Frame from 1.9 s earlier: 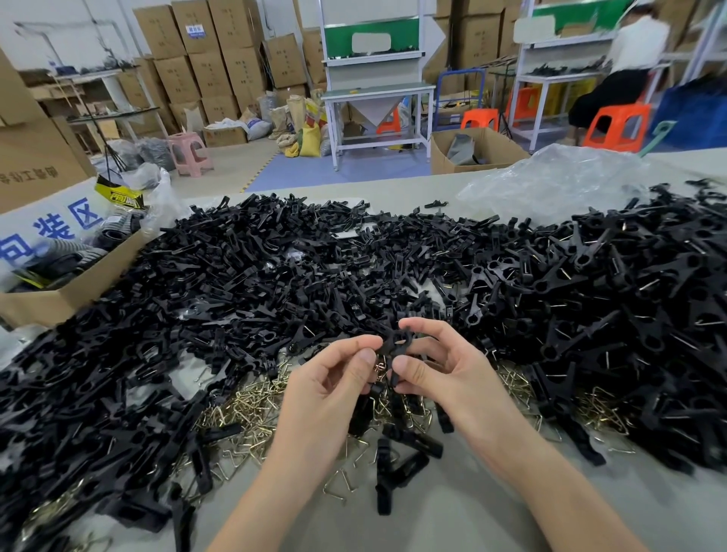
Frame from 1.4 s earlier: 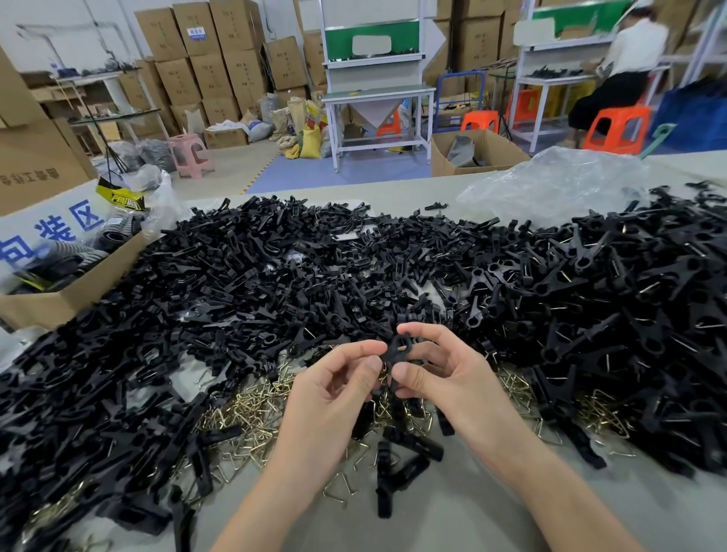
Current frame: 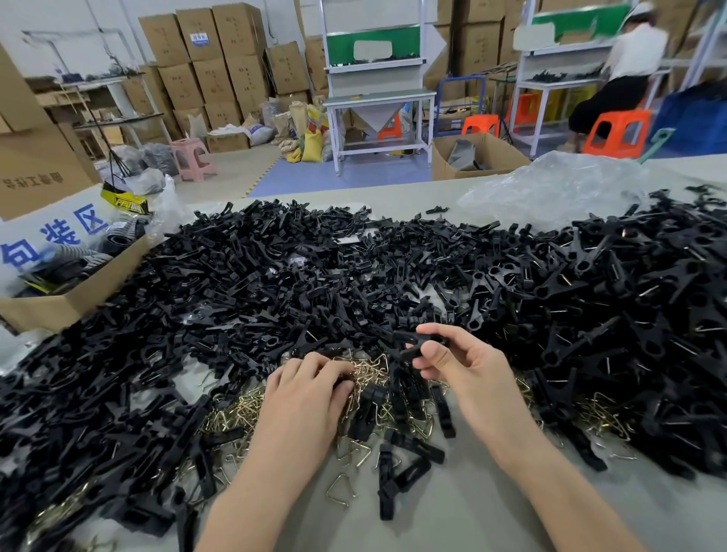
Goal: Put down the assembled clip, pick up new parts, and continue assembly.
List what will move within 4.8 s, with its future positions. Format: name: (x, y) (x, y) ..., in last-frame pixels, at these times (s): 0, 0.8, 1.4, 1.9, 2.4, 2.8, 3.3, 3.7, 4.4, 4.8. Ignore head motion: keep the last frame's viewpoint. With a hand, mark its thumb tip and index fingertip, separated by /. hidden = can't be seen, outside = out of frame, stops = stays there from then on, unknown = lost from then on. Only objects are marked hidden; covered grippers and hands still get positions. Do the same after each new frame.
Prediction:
black plastic clip: (411, 344) (412, 342) (412, 343) (396, 359) (390, 362) (387, 369) (367, 403) stops
brass wire spring: hidden (348, 367) (337, 370) (359, 366) (365, 365) (371, 370) hidden hidden hidden hidden
left hand: (348, 384)/(351, 371) (345, 369)/(349, 365) (303, 389)/(339, 358) (355, 356)/(351, 333) (361, 360)/(354, 333) (371, 364)/(363, 335) (393, 397)/(392, 351) (396, 390)/(402, 343) (397, 391)/(375, 423) (396, 390)/(373, 425)
right hand: (423, 343)/(415, 328) (414, 349)/(414, 327) (414, 350)/(408, 330) (393, 374)/(390, 340) (386, 376)/(387, 345) (386, 379)/(383, 348) (371, 406)/(354, 382) (366, 395)/(352, 387) (364, 399)/(346, 382) (367, 404)/(349, 370)

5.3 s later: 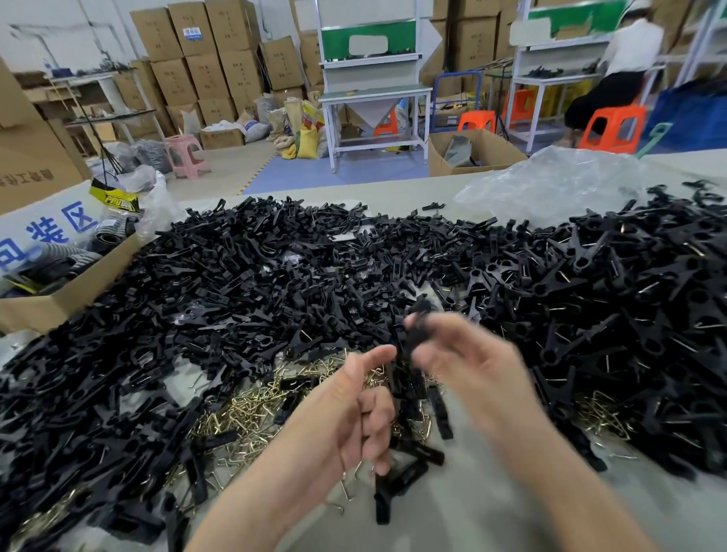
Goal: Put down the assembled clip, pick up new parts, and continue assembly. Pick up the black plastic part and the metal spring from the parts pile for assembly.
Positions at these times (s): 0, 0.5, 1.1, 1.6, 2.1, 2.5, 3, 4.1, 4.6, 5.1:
black plastic clip half: hidden hidden (419, 363) (431, 334) (430, 361) (425, 354) (436, 330) (416, 350) (405, 358) (401, 370)
black plastic clip half: hidden hidden hidden (319, 313) (335, 338) (343, 336) (354, 335) (371, 346) (384, 367) (387, 375)
left hand: (363, 356)/(408, 355) (337, 361)/(343, 347) (368, 327)/(377, 297) (332, 318)/(330, 314) (333, 357)/(332, 333) (330, 357)/(315, 305) (350, 357)/(352, 324) (379, 354)/(384, 330) (375, 355)/(389, 324) (380, 356)/(406, 333)
right hand: (417, 350)/(408, 325) (405, 361)/(397, 331) (406, 371)/(406, 357) (422, 343)/(432, 308) (408, 361)/(410, 337) (428, 342)/(409, 328) (432, 340)/(423, 307) (411, 345)/(408, 312) (403, 357)/(394, 322) (402, 357)/(390, 330)

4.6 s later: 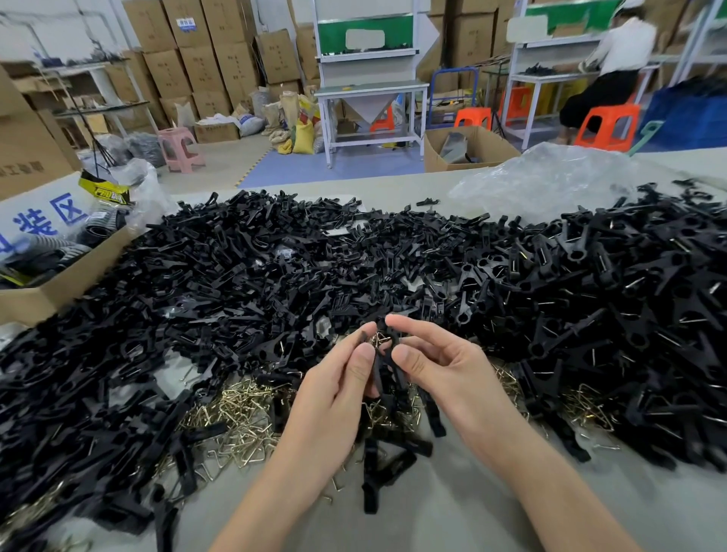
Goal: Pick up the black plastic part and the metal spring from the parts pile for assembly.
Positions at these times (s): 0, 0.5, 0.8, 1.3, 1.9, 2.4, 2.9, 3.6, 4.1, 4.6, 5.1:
black plastic clip half: (394, 351) (391, 363) (392, 362) (391, 364) (405, 346) (396, 350) (392, 351) (382, 363) (381, 362) (379, 363) (371, 382)
black plastic clip half: (374, 360) (376, 367) (375, 369) (378, 369) (401, 337) (394, 338) (390, 338) (378, 350) (378, 347) (376, 348) (362, 361)
brass wire spring: hidden hidden hidden hidden hidden hidden (338, 348) (358, 350) (361, 353) (363, 357) hidden
left hand: (365, 347)/(379, 317) (370, 348)/(395, 326) (367, 347)/(397, 328) (376, 351)/(394, 327) (327, 369)/(342, 356) (344, 381)/(347, 380) (332, 352)/(341, 345) (350, 351)/(361, 359) (353, 351)/(364, 360) (355, 353)/(366, 366) (379, 361)/(407, 371)
right hand: (392, 350)/(384, 315) (391, 350)/(380, 323) (395, 349)/(379, 324) (388, 355)/(379, 324) (409, 348)/(404, 319) (398, 356)/(397, 321) (393, 366)/(393, 317) (377, 377)/(379, 344) (378, 374)/(383, 344) (376, 376)/(378, 343) (365, 390)/(363, 360)

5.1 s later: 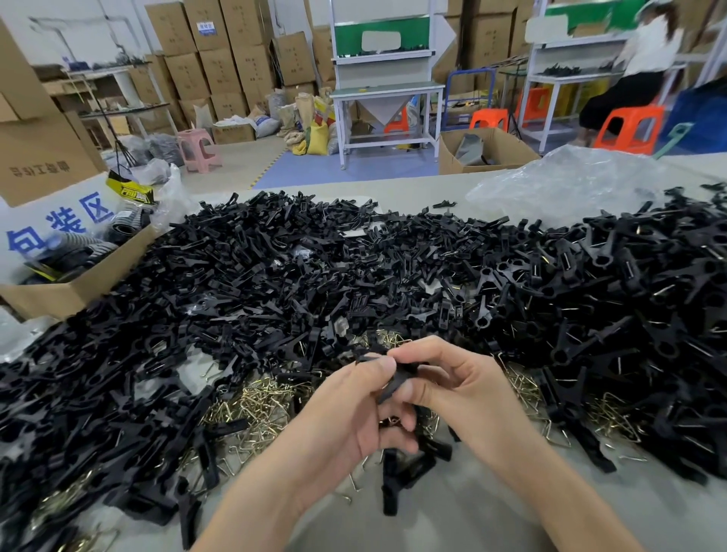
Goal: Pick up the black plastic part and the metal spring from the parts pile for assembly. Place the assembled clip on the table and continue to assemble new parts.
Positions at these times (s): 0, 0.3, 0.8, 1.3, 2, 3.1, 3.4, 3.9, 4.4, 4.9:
black plastic clip half: (393, 384) (388, 400) (390, 403) (404, 391) hidden hidden hidden hidden hidden hidden
black plastic clip half: (384, 363) (378, 369) (367, 380) (390, 362) hidden hidden hidden hidden hidden hidden
black plastic clip half: hidden hidden hidden hidden hidden (391, 379) (397, 338) (400, 328) stops
black plastic clip half: hidden hidden hidden hidden hidden (359, 364) (366, 348) (370, 331) stops
left hand: (402, 363)/(428, 374) (408, 363)/(438, 399) (398, 369)/(382, 424) (394, 361)/(402, 425) (328, 352)/(308, 323) (368, 354)/(364, 354) (383, 350)/(381, 344) (364, 329)/(390, 325) (369, 341)/(372, 320) (376, 342)/(389, 328)
right hand: (387, 391)/(385, 361) (377, 399)/(371, 369) (372, 409)/(364, 360) (389, 405)/(380, 365) (384, 368)/(377, 347) (372, 379)/(377, 375) (389, 347)/(386, 321) (394, 353)/(401, 306) (401, 347)/(400, 307) (398, 351)/(395, 313)

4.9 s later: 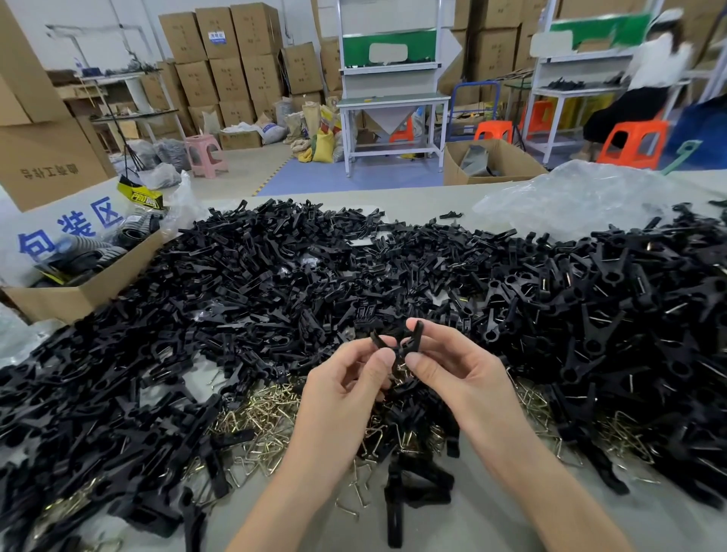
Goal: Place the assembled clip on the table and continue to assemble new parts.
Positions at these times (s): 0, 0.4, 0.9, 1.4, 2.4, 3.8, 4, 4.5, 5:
black plastic clip half: (412, 341) (403, 348) (405, 346) (403, 351) (400, 341) (405, 350) (400, 351) (395, 358) (392, 361)
black plastic clip half: (382, 346) (381, 348) (382, 347) (384, 350) (393, 351) (403, 355) (399, 356) (388, 373) (389, 375)
brass wire spring: hidden hidden hidden hidden (357, 351) (384, 364) (383, 364) (372, 358) (377, 363)
left hand: (386, 355)/(399, 341) (384, 352)/(400, 340) (385, 353)/(398, 342) (385, 355)/(400, 340) (353, 345)/(362, 337) (389, 370)/(396, 347) (386, 366)/(392, 349) (365, 348)/(370, 356) (372, 347)/(373, 366)
right hand: (407, 364)/(405, 326) (400, 372)/(394, 335) (401, 366)/(398, 331) (399, 370)/(395, 336) (398, 367)/(399, 340) (403, 357)/(388, 339) (398, 364)/(384, 341) (387, 380)/(396, 345) (388, 388)/(396, 367)

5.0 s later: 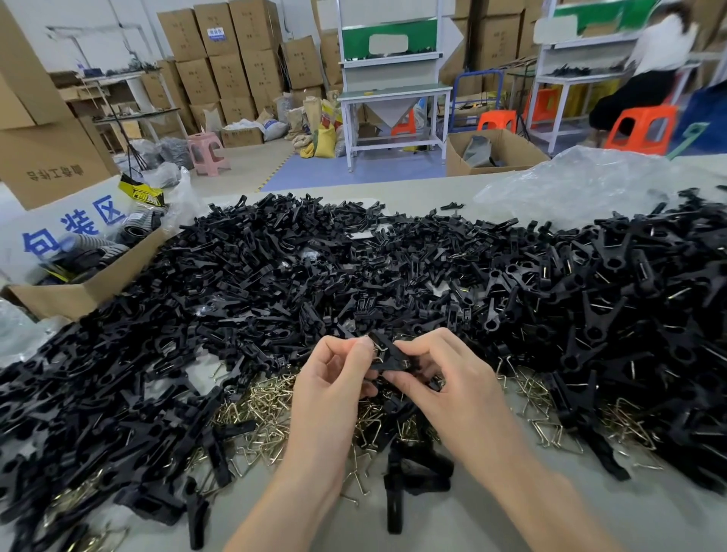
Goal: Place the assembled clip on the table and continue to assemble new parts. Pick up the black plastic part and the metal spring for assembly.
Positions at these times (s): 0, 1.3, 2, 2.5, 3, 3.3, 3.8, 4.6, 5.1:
black plastic clip half: (391, 351) (398, 359) (360, 380) (365, 382) (541, 236) hidden hidden hidden hidden
black plastic clip half: (387, 364) (395, 374) (378, 409) (381, 414) (547, 243) hidden hidden hidden hidden
brass wire spring: (375, 353) (387, 366) hidden hidden hidden hidden hidden hidden hidden
bunch of black clip parts: (412, 475) (412, 475) (412, 475) (412, 475) (412, 475) (402, 472) (394, 408) (400, 380) (408, 434)
black plastic clip half: hidden hidden hidden hidden hidden hidden hidden (400, 349) (426, 316)
black plastic clip half: hidden hidden hidden hidden hidden hidden hidden (337, 351) (354, 353)
left hand: (370, 337)/(371, 355) (393, 365)/(392, 377) (395, 372)/(395, 404) (411, 373)/(421, 394) (389, 367)/(402, 364) (326, 415)/(325, 391) (329, 406)/(289, 355) (346, 345)/(336, 360) (362, 353)/(352, 362)
right hand: (387, 378)/(395, 357) (403, 373)/(393, 348) (371, 405)/(356, 360) (376, 410)/(363, 367) (569, 203)/(520, 213) (350, 504)/(363, 391) (375, 408)/(380, 369) (383, 345)/(386, 324) (418, 321)/(406, 313)

